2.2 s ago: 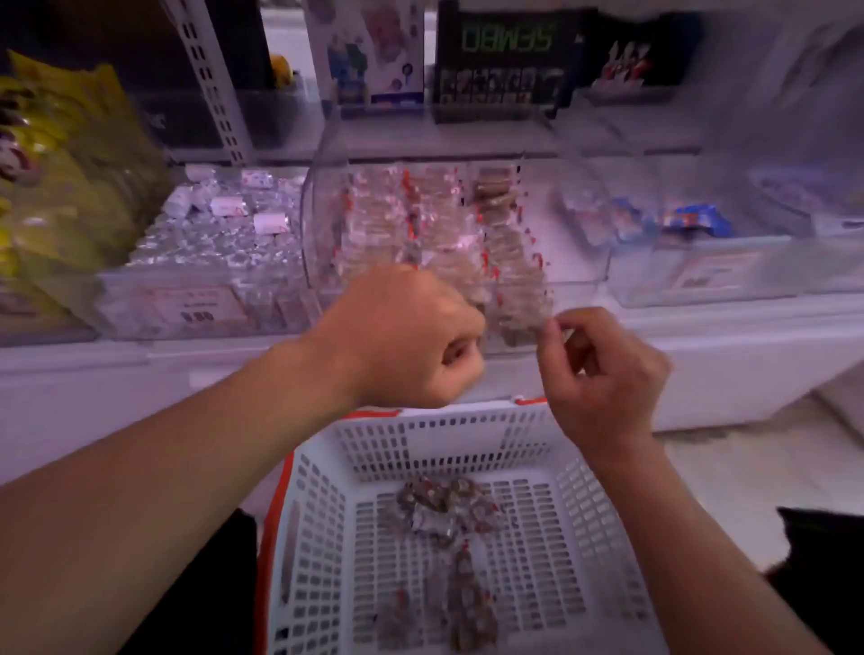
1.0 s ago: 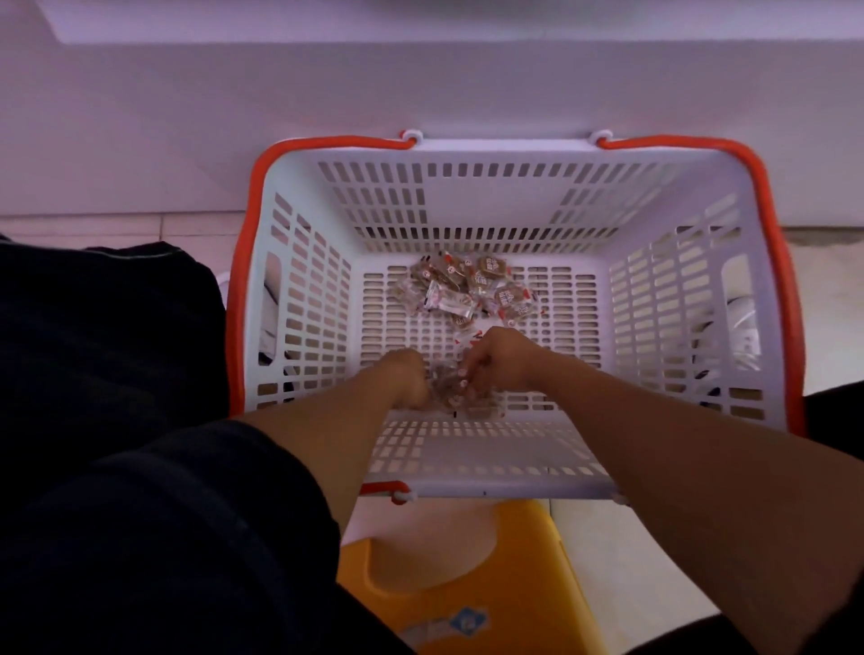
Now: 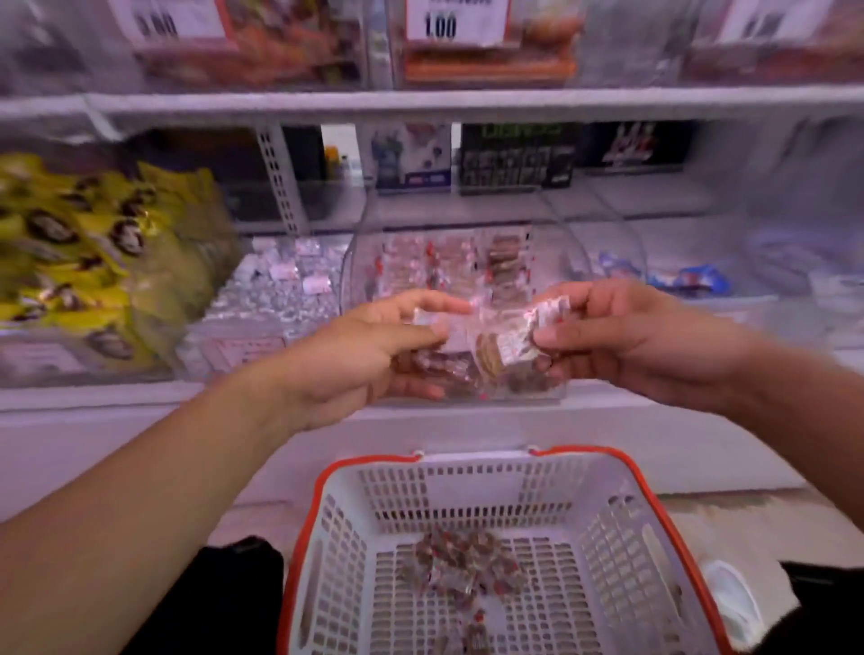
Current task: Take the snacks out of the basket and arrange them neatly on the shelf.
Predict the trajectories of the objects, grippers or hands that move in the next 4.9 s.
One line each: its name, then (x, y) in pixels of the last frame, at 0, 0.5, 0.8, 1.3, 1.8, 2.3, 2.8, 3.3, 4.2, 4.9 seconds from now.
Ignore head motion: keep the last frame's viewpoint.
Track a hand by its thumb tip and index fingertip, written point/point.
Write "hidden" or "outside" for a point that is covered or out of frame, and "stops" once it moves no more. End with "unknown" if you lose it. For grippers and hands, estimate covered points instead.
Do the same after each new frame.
bunch of clear-wrapped brown snacks: (486, 343) (491, 305) (500, 289) (503, 290) (511, 309) (501, 262) (503, 256) (510, 269) stops
left hand: (450, 333)/(475, 317) (504, 272)/(497, 273) (496, 266)/(494, 260) (456, 235)/(491, 259) (496, 259)/(491, 285) (443, 285)/(434, 292) (444, 293)/(434, 289) (446, 300)/(444, 278) (451, 275)/(429, 298) (436, 625)/(418, 555)
right hand: (540, 348)/(520, 332) (509, 310)/(509, 288) (509, 291)/(537, 232) (505, 306)/(511, 231) (500, 336)/(489, 294) (519, 281)/(519, 266) (506, 267)/(514, 250) (512, 267)/(504, 234) (487, 235)/(498, 240) outside/(458, 611)

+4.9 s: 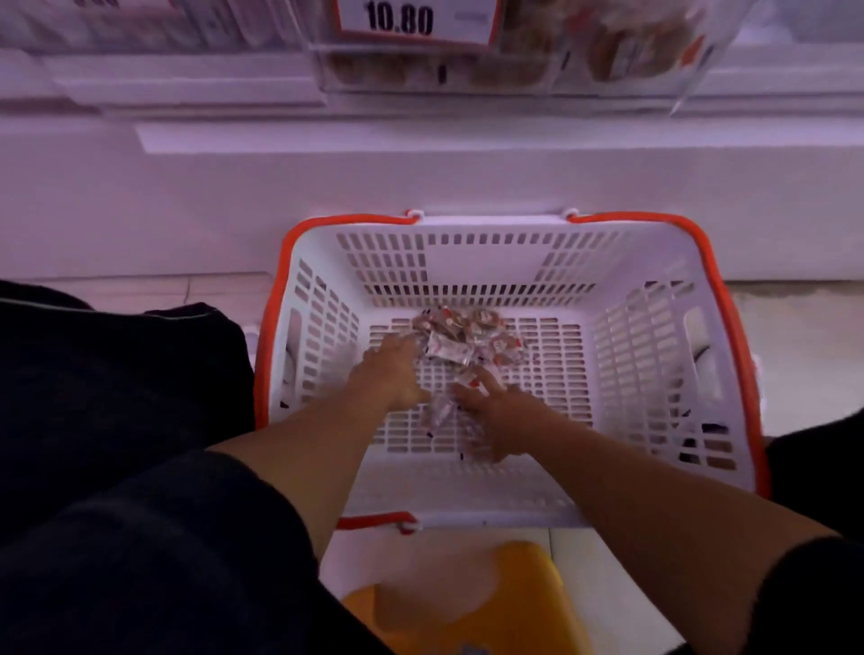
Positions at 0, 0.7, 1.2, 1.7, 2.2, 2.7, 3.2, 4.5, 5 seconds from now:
bunch of clear-wrapped brown snacks: (456, 405) (466, 364) (473, 359) (507, 296) outside outside hidden outside outside
left hand: (432, 395)/(415, 333) (416, 403)/(417, 366) (402, 402)/(400, 385) (501, 281)/(525, 283) unknown
right hand: (481, 446)/(455, 383) (470, 397)/(466, 377) (480, 368)/(489, 367) (558, 318)/(534, 298) (654, 20)/outside outside outside outside outside

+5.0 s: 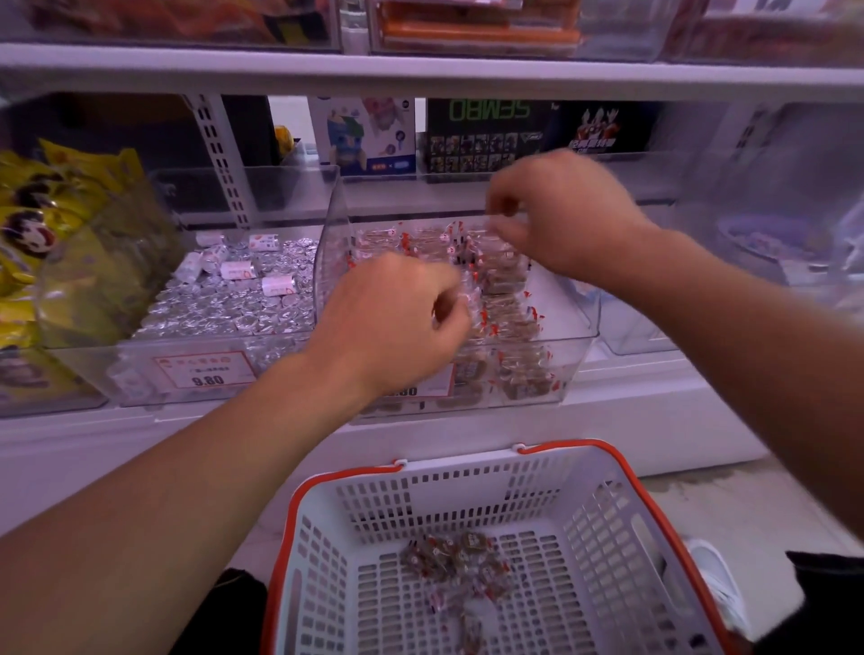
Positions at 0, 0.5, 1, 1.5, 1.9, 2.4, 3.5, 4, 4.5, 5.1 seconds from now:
bunch of clear-wrapped brown snacks: hidden (454, 558) (460, 573) (460, 577) (454, 612) (468, 510) (527, 413) (526, 411) (526, 247) (505, 288)
left hand: (465, 294)/(437, 316) (422, 611)/(395, 548) (450, 595)/(429, 553) (443, 595)/(421, 597) (434, 632)/(403, 635) (468, 525)/(466, 520) (516, 396)/(545, 388) (546, 453)/(567, 389) (476, 275)/(442, 243) (447, 305)/(425, 281)
right hand: (492, 214)/(498, 208) outside/(495, 548) (473, 598)/(468, 548) (487, 570)/(504, 568) (509, 598)/(518, 583) (502, 496)/(497, 497) (588, 428)/(557, 390) (536, 422)/(499, 341) (529, 277)/(526, 238) (531, 279)/(520, 275)

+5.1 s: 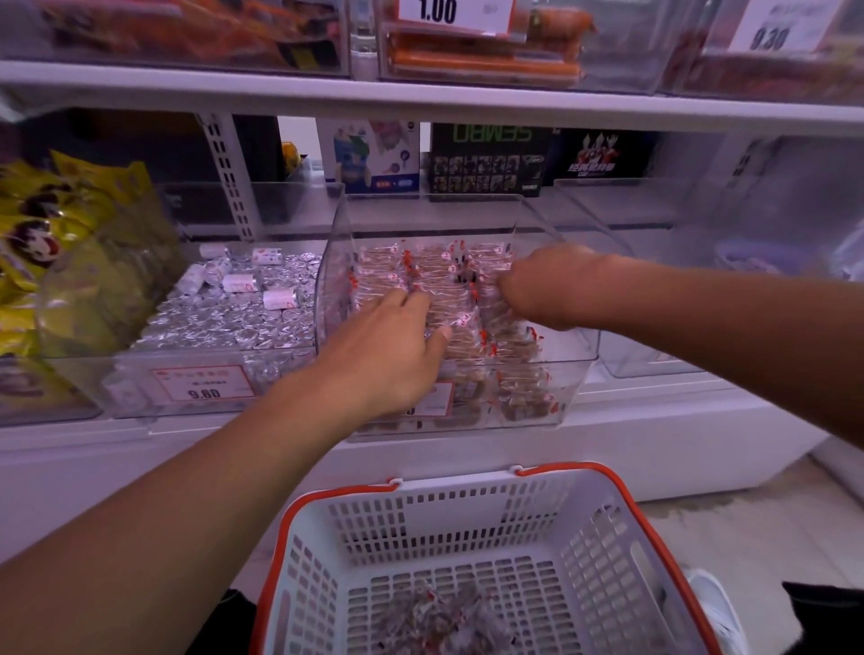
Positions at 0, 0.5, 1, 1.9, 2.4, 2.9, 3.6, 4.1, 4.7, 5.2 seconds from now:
bunch of clear-wrapped brown snacks: hidden hidden (450, 617) (454, 619) (464, 626) (467, 608) (477, 518) (530, 447) (506, 406) (521, 390)
left hand: (447, 324)/(426, 299) (444, 316)/(431, 304) (414, 545)/(404, 537) (434, 634)/(409, 631) (447, 626)/(440, 621) (456, 625)/(476, 611) (466, 522)/(480, 521) (512, 418)/(565, 422) (521, 478)/(540, 430) (522, 465)/(514, 369)
right hand: (531, 300)/(520, 296) (514, 305)/(498, 263) (477, 571)/(471, 526) (473, 637)/(473, 608) (479, 630)/(481, 625) (487, 619)/(479, 589) (481, 509)/(508, 458) (526, 427)/(525, 382) (500, 427)/(493, 315) (521, 443)/(495, 390)

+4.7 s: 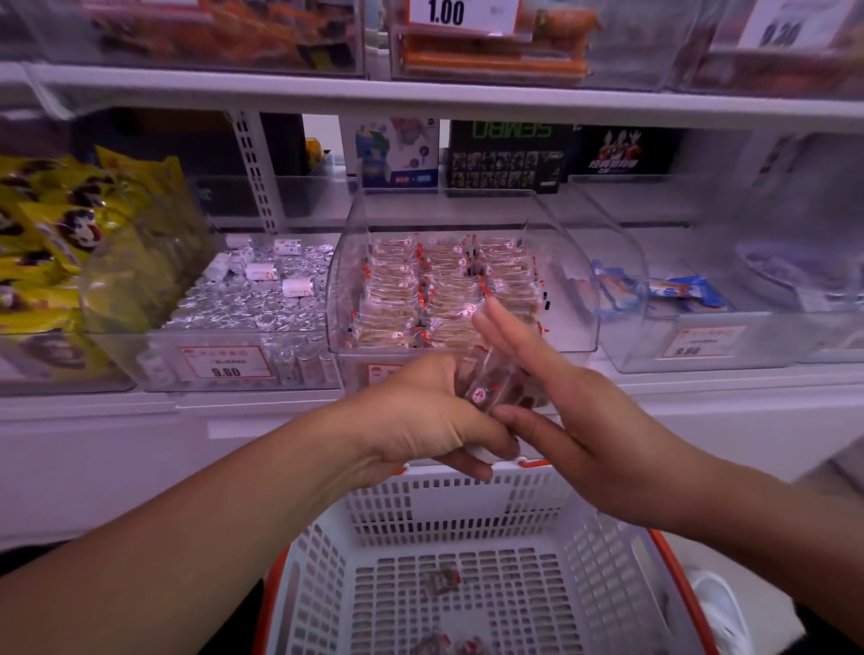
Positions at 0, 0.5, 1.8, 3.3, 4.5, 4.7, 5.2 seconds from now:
bunch of clear-wrapped brown snacks: (494, 385) (509, 371) (514, 323) hidden hidden hidden hidden
bunch of clear-wrapped brown snacks: (451, 646) hidden hidden (455, 643) (421, 604) (426, 614) (416, 626)
left hand: (513, 458)/(532, 414) (512, 444)/(510, 355) (453, 310)/(448, 315) (445, 633)/(435, 626) (439, 594)/(420, 604) (430, 569)/(427, 605) (439, 605)/(431, 615)
right hand: (493, 408)/(490, 303) (510, 422)/(489, 373) (519, 324)/(508, 268) outside/(483, 648) (459, 607)/(451, 582) (448, 635)/(437, 607) outside

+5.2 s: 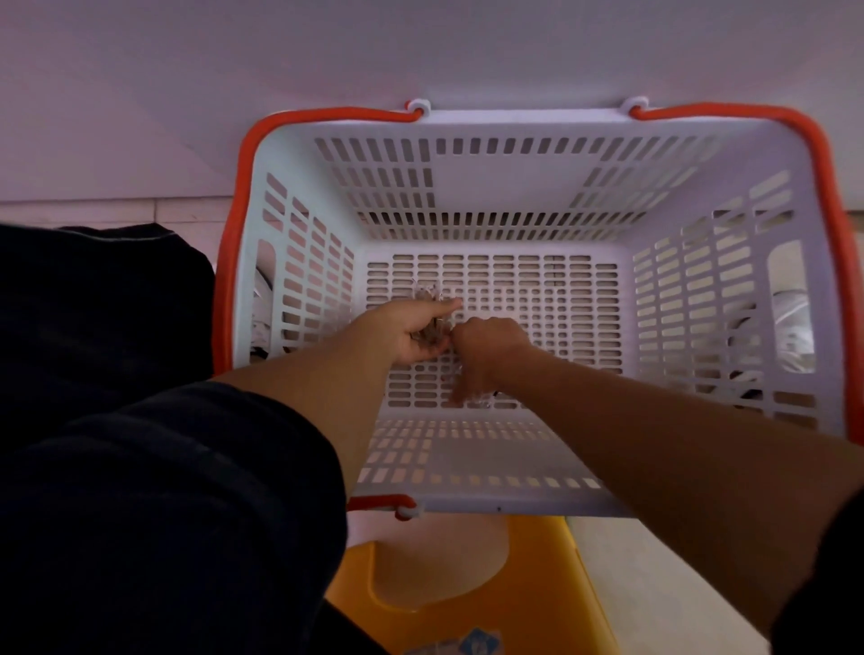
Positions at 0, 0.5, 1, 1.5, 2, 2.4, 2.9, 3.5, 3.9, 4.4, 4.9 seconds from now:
bunch of clear-wrapped brown snacks: (433, 324) (475, 264) hidden hidden hidden hidden hidden hidden hidden hidden hidden
left hand: (464, 305)/(453, 314) (502, 236)/(506, 257) unknown
right hand: (450, 399)/(455, 348) (523, 268)/(494, 245) unknown

